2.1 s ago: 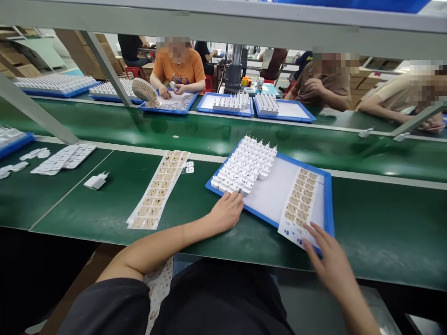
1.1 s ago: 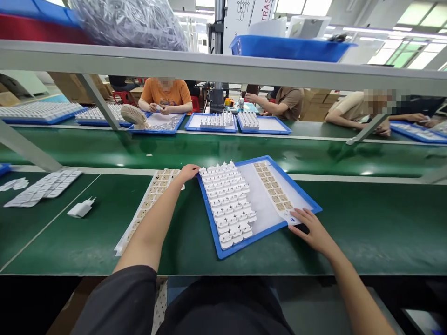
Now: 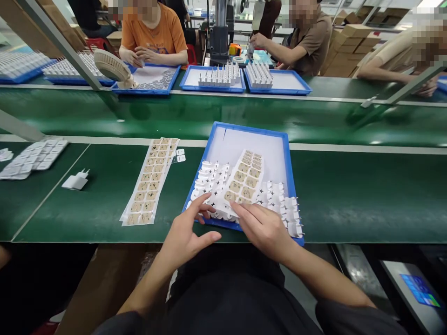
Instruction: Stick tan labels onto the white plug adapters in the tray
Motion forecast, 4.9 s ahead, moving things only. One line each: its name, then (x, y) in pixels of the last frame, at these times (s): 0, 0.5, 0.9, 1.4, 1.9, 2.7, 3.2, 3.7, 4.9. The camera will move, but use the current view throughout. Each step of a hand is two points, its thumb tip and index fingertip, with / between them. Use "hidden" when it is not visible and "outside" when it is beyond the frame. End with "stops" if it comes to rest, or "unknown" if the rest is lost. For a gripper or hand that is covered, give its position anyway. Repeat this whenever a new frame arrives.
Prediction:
blue tray of adapters: (246, 179) (246, 179) (246, 179) (246, 179) (242, 167) (232, 163) stops
partly used tan label sheet: (242, 183) (230, 199) (237, 189) (255, 198) (255, 198) (238, 180) (237, 180) (239, 183) (232, 178)
tan label: hidden hidden hidden hidden hidden (205, 187) (203, 186) (212, 181) (210, 188)
left hand: (219, 228)/(209, 194) (209, 202)/(212, 198) (211, 180)/(217, 171) (191, 189)/(185, 167) (201, 207)/(181, 183) (180, 191)/(181, 188) (206, 195)/(198, 185) (206, 191)/(194, 181) (191, 195)/(186, 183)
right hand: (240, 220)/(222, 203) (249, 203)/(246, 172) (281, 187)/(279, 184) (307, 197)/(305, 182) (309, 193)/(303, 180) (213, 196)/(204, 189) (211, 195)/(206, 192) (217, 179)/(216, 183) (219, 187)/(217, 190)

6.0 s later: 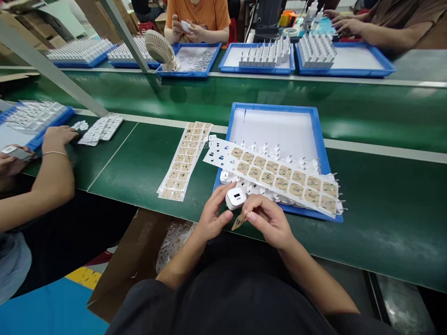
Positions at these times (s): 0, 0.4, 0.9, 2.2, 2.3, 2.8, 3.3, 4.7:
white plug adapter: (235, 196) (236, 204) (235, 205) (233, 207) (233, 208) (234, 207) (232, 204) (236, 205)
tan label: (239, 221) (248, 207) (246, 207) (241, 208) (241, 208) (241, 208) (238, 205) (237, 209)
left hand: (234, 211)/(236, 186) (241, 217)/(240, 194) (237, 217)/(242, 187) (244, 224)/(242, 197) (244, 223)/(242, 196) (245, 224)/(242, 196) (245, 218)/(240, 195) (243, 213)/(235, 201)
right hand: (247, 213)/(246, 219) (253, 199)/(254, 207) (252, 199)/(254, 206) (247, 200)/(249, 208) (247, 200)/(249, 208) (244, 200)/(250, 208) (239, 197)/(249, 202) (243, 209)/(239, 198)

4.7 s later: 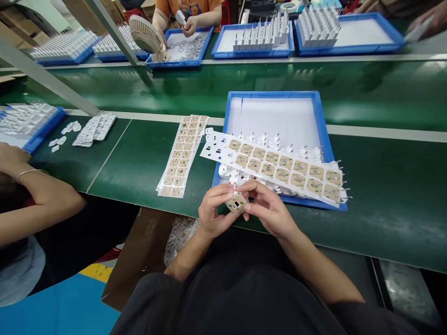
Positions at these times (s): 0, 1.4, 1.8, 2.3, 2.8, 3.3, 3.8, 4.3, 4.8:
partly used tan label sheet: (272, 165) (272, 165) (272, 165) (272, 165) (272, 165) (272, 165) (272, 165) (274, 166) (290, 172)
white plug adapter: (235, 200) (217, 206) (224, 206) (227, 207) (219, 204) (125, 167) (102, 148) stops
tan label: (236, 204) (222, 211) (228, 210) (230, 211) (222, 207) (188, 243) hidden hidden hidden
left hand: (244, 208)/(233, 196) (230, 208)/(221, 205) (233, 208)/(226, 205) (238, 211)/(227, 204) (231, 207)/(220, 199) (140, 163)/(126, 157) (108, 142)/(99, 151) (214, 138)/(210, 127) (229, 158)/(224, 150)
right hand: (243, 203)/(238, 192) (223, 200)/(225, 199) (227, 199)/(229, 198) (235, 199)/(230, 202) (230, 206)/(223, 209) (192, 240)/(186, 243) (210, 245)/(195, 247) (249, 192)/(236, 187) (249, 160)/(236, 152)

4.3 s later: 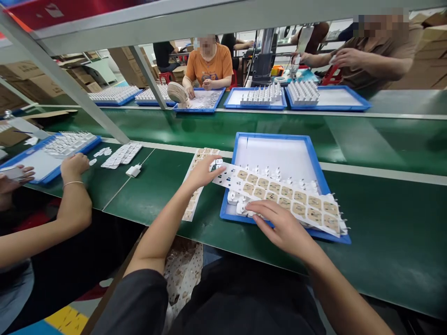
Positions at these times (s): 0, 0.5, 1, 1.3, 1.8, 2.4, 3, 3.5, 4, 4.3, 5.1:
partly used tan label sheet: (276, 195) (290, 201) (294, 201) (291, 200) (287, 196) (284, 188) stops
white plug adapter: hidden hidden hidden hidden hidden hidden hidden (225, 194) (237, 210) (239, 216) (239, 217)
tan label: hidden hidden (257, 189) (256, 188) (262, 174) (244, 189) (248, 183) (243, 209) (243, 216) stops
left hand: (224, 168)/(221, 159) (237, 186)/(232, 179) (240, 196)/(243, 169) (239, 194)/(243, 175) (236, 183)/(238, 164) (245, 184)/(238, 188) (237, 200)/(234, 187) (219, 201)/(213, 192) (241, 219)/(239, 200) (244, 225)/(245, 201) (245, 226)/(247, 201)
right hand: (256, 216)/(245, 211) (254, 189)/(243, 181) (252, 193)/(246, 185) (253, 190)/(248, 188) (272, 173)/(269, 175) (254, 194)/(249, 192) (255, 185)/(253, 187) (248, 203)/(246, 208) (249, 209)/(250, 215) (252, 208)/(254, 215) (250, 208)/(255, 216)

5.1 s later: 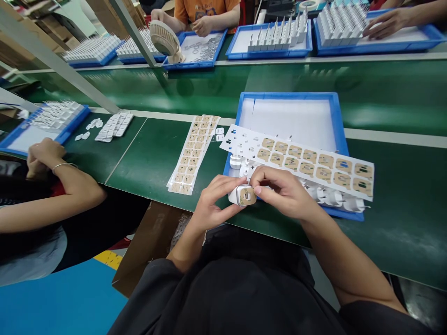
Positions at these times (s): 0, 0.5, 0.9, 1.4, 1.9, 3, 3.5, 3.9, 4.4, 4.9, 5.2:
white plug adapter: (239, 195) (239, 195) (240, 195) (235, 182) (248, 186) (238, 191) (170, 160) (133, 144) stops
tan label: (246, 195) (246, 196) (245, 195) (235, 181) (250, 185) (241, 193) (209, 243) hidden hidden hidden hidden
white plug adapter: hidden hidden hidden hidden hidden hidden hidden hidden (232, 161) (230, 160) (237, 183)
left hand: (245, 204)/(248, 178) (245, 203)/(249, 178) (244, 200)/(250, 178) (239, 189)/(237, 170) (247, 187)/(249, 174) (242, 193)/(239, 182) (181, 161)/(168, 153) (139, 144)/(128, 145) (186, 144)/(183, 142) (230, 166)/(227, 157) (224, 186)/(224, 176)
right hand: (252, 186)/(257, 195) (249, 187)/(255, 194) (247, 187)/(254, 193) (239, 191)/(241, 173) (242, 183)/(251, 177) (247, 182)/(246, 185) (207, 237)/(202, 237) (206, 237)/(195, 236) (237, 215)/(222, 212) (268, 186)/(259, 183) (250, 197)/(249, 178)

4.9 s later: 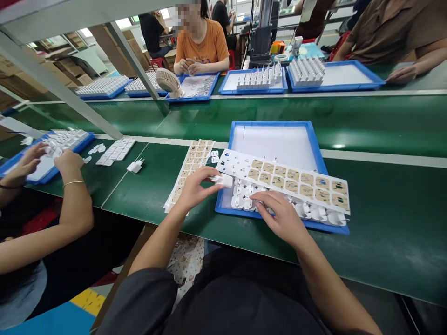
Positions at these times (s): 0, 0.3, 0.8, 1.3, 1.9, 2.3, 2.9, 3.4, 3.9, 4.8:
white plug adapter: (223, 181) (230, 202) (231, 187) (238, 180) (241, 180) (237, 185) (230, 189) (240, 193) (243, 197) (243, 203)
tan label: hidden hidden hidden (255, 168) (254, 168) (264, 165) (245, 184) (250, 181) (258, 204) (249, 204)
left hand: (223, 186)/(221, 178) (218, 205)/(218, 195) (235, 189)/(234, 183) (243, 181)/(246, 174) (244, 185)/(244, 179) (241, 191)/(238, 180) (226, 185)/(238, 186) (244, 203)/(243, 186) (243, 204)/(239, 180) (256, 215)/(253, 194)
right hand: (258, 203)/(250, 201) (242, 214)/(240, 197) (263, 184)/(257, 175) (253, 184)/(251, 179) (255, 177)/(254, 179) (274, 165)/(269, 167) (255, 191)/(247, 190) (256, 182)/(255, 184) (262, 193)/(261, 199) (252, 196)/(255, 202)

